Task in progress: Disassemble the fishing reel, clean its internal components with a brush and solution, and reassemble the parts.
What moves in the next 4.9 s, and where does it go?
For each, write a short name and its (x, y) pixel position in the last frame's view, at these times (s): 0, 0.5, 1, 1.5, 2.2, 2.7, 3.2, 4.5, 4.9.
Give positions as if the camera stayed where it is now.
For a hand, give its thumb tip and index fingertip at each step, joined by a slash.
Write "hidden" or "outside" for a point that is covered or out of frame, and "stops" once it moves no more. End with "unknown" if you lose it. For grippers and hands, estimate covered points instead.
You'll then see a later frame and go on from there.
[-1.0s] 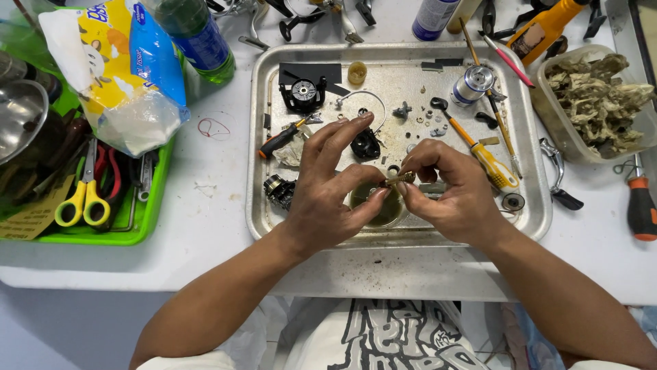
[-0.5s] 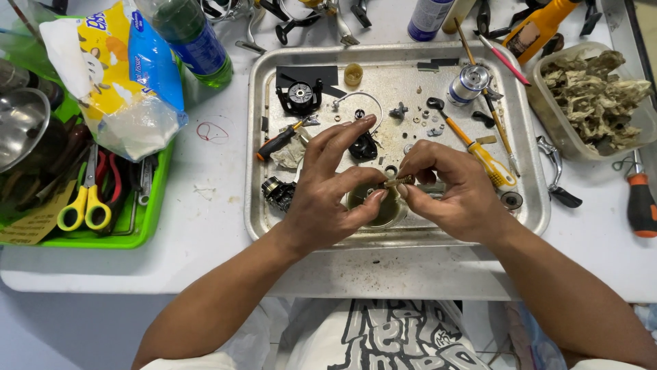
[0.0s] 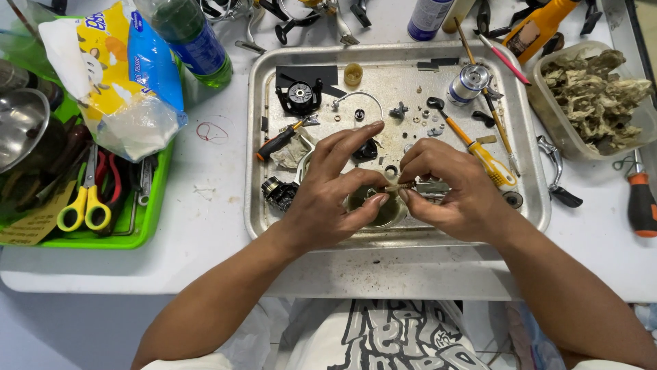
small brass pinion shaft: (401, 186) (401, 186) (393, 181) (389, 180) (388, 188) (388, 186) (405, 170) hidden hidden
small metal bearing: (392, 188) (392, 188) (387, 181) (384, 180) hidden hidden hidden hidden (365, 195)
left hand: (385, 197)/(385, 185) (383, 196)/(386, 186) (383, 184)/(379, 175) (385, 188)/(383, 175) (389, 194)/(384, 184) (387, 196)/(383, 186) (380, 195)/(377, 181) (369, 211)/(359, 212) (357, 215)/(347, 215)
right hand: (399, 193)/(403, 185) (401, 192)/(402, 183) (397, 184)/(400, 191) (391, 186)/(391, 184) (393, 190)/(392, 192) (390, 190)/(392, 188) (412, 174)/(415, 170) (391, 200)/(392, 184) (376, 204)/(385, 198)

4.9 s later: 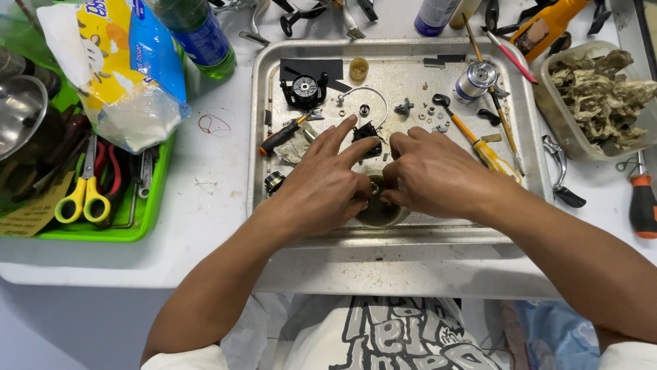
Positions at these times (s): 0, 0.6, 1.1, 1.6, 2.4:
small brass pinion shaft: hidden hidden (399, 184) (402, 179) (407, 171)
small metal bearing: (374, 188) (368, 189) (378, 191) (388, 183) (389, 174)
left hand: (365, 208)/(355, 208) (356, 207)/(352, 201) (373, 197)/(378, 189) (380, 186)/(390, 182) (386, 182)/(386, 168)
right hand: (384, 198)/(392, 192) (382, 198)/(389, 194) (402, 192)/(399, 180) (407, 186)/(402, 173) (416, 177)/(410, 163)

